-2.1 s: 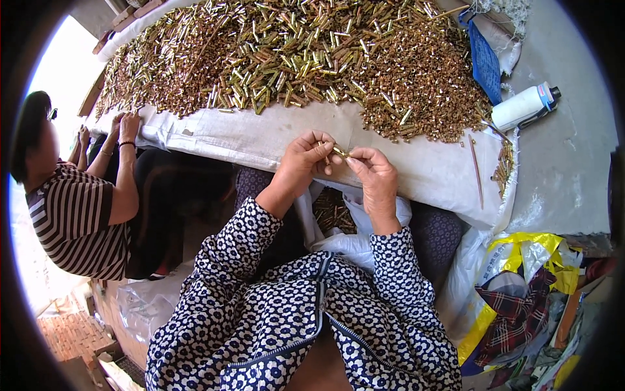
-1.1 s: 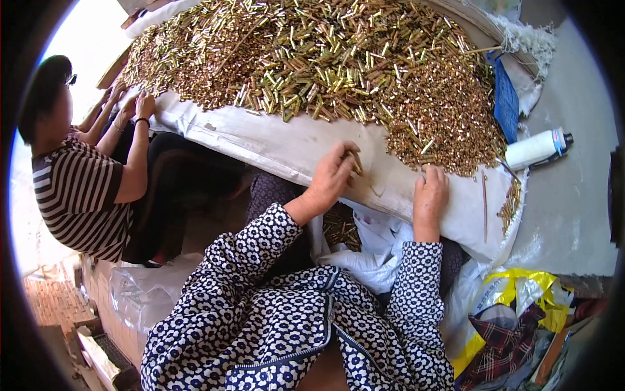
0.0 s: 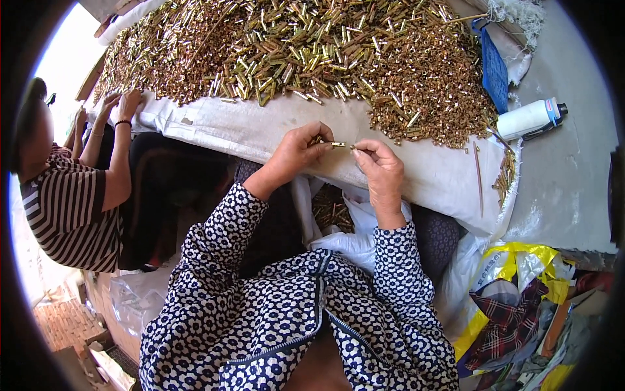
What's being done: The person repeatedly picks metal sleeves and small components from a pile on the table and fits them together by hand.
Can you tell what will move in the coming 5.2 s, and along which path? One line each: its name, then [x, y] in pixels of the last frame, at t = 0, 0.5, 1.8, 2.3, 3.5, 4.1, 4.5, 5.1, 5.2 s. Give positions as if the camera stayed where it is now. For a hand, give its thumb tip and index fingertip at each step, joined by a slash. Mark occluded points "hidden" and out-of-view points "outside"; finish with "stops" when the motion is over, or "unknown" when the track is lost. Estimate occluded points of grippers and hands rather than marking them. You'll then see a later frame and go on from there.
brass-colored metal sleeve: hidden hidden hidden hidden hidden [323, 108] [333, 143] [337, 146] hidden
left hand: [329, 148]/[328, 142] [333, 146]/[334, 145] [317, 106]/[323, 100] [334, 151]/[336, 142] [328, 139]/[336, 132] [324, 113]/[325, 107] [325, 134]/[331, 135] [332, 141]/[335, 142] [343, 156]/[344, 152]
right hand: [354, 153]/[356, 147] [353, 155]/[354, 149] [390, 151]/[387, 141] [354, 157]/[356, 151] [393, 145]/[393, 138] [362, 149]/[358, 143] [347, 152]/[348, 147] [348, 154]/[350, 150] [352, 161]/[352, 156]

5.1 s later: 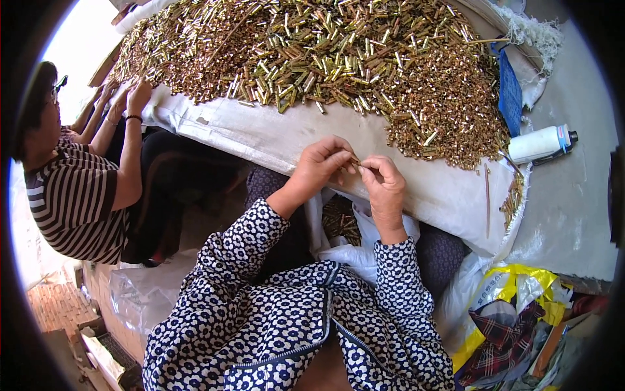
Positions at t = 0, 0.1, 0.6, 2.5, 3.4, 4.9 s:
left hand: [349, 155]/[351, 157] [358, 171]/[359, 167] [363, 169]/[364, 166] [316, 109]/[316, 107] [335, 151]/[340, 150] [341, 126]/[342, 121]
right hand: [363, 170]/[366, 166] [366, 177]/[366, 172] [386, 145]/[388, 141] [380, 161]/[379, 155] [353, 167]/[353, 162] [394, 165]/[393, 159]

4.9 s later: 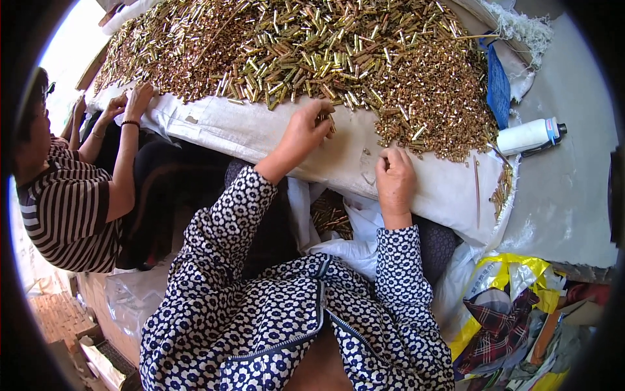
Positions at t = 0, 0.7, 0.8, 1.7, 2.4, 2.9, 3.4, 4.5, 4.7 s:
brass-colored metal sleeve: [329, 122] [345, 158] [345, 159] hidden hidden hidden hidden hidden hidden
left hand: [331, 120]/[332, 116] [336, 149]/[339, 150] [335, 149]/[339, 151] [351, 177]/[352, 171] [334, 114]/[335, 108] [341, 146]/[344, 146] [347, 158]/[349, 158] [333, 137]/[337, 140] [329, 138]/[334, 143]
right hand: [385, 158]/[383, 152] [355, 167]/[356, 158] [354, 166]/[356, 158] [371, 160]/[369, 151] [373, 157]/[371, 152] [359, 165]/[362, 160] [359, 171]/[362, 164] [367, 158]/[366, 153] [364, 158]/[363, 153]

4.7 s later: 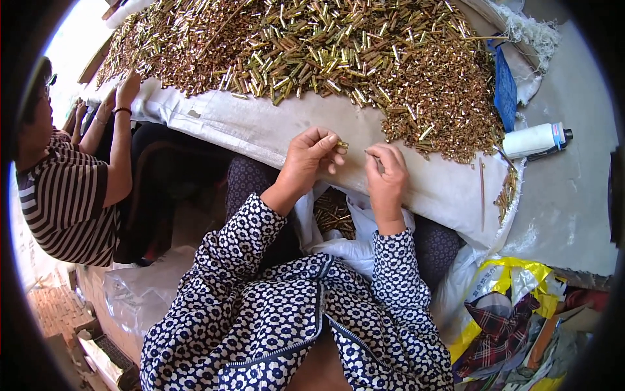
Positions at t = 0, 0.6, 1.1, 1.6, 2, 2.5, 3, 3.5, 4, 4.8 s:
brass-colored metal sleeve: hidden hidden hidden hidden [352, 148] [362, 153] [365, 159] [362, 158] [360, 157] hidden
left hand: [333, 135]/[337, 140] [335, 140]/[339, 147] [356, 165]/[356, 160] [354, 148]/[352, 150] [356, 140]/[354, 143] [355, 142]/[358, 146] [359, 150]/[360, 153] [361, 162]/[359, 158] [361, 145]/[362, 151] [365, 126]/[364, 124]
right hand: [369, 155]/[368, 150] [356, 159]/[356, 155] [378, 166]/[375, 157] [397, 166]/[397, 157] [400, 167]/[399, 163] [368, 162]/[372, 156] [373, 166]/[374, 161] [368, 171]/[368, 166] [389, 168]/[390, 162] [412, 168]/[411, 166]

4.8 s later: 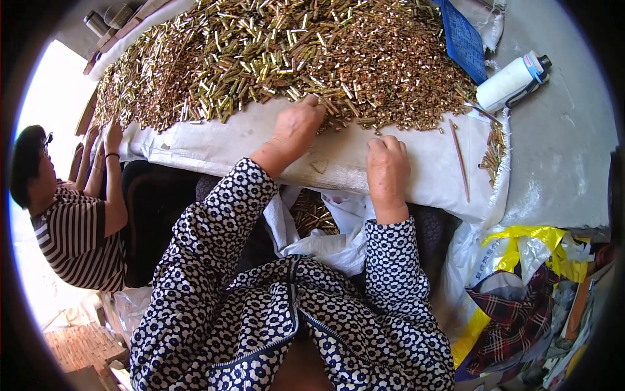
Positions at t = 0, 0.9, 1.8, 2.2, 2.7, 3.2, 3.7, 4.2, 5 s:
brass-colored metal sleeve: hidden hidden hidden hidden hidden hidden [314, 113] [311, 154] hidden
left hand: [316, 120]/[315, 118] [303, 149]/[304, 149] [295, 146]/[299, 141] [298, 151]/[303, 149] [324, 164]/[322, 159] [305, 171]/[307, 162] [314, 121]/[320, 110] [301, 145]/[305, 146] [317, 163]/[315, 155]
right hand: [375, 150]/[373, 149] [325, 160]/[325, 151] [321, 165]/[321, 160] [322, 162]/[322, 158] [340, 166]/[337, 161] [379, 140]/[379, 134] [363, 142]/[363, 138] [324, 159]/[326, 153] [327, 168]/[325, 163]

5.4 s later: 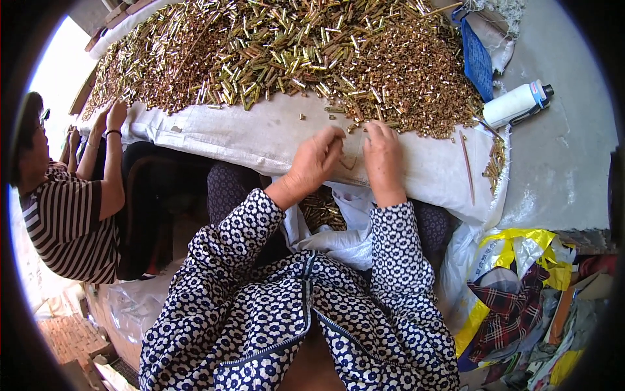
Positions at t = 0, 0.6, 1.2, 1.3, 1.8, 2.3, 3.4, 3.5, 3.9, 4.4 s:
brass-colored metal sleeve: hidden [325, 101] [323, 143] [323, 145] hidden hidden hidden hidden hidden hidden
left hand: [341, 146]/[342, 140] [329, 107]/[329, 100] [313, 135]/[317, 134] [313, 136]/[317, 135] [333, 159]/[335, 153] [303, 113]/[306, 107] [311, 154]/[312, 147] [312, 154]/[313, 148] [316, 147]/[316, 146] [332, 152]/[334, 146]
right hand: [369, 136]/[369, 127] [365, 140]/[366, 133] [336, 152]/[336, 145] [335, 153]/[336, 146] [349, 155]/[347, 147] [350, 139]/[349, 132] [328, 152]/[328, 143] [329, 153]/[329, 144] [330, 154]/[330, 149] [359, 133]/[358, 126]

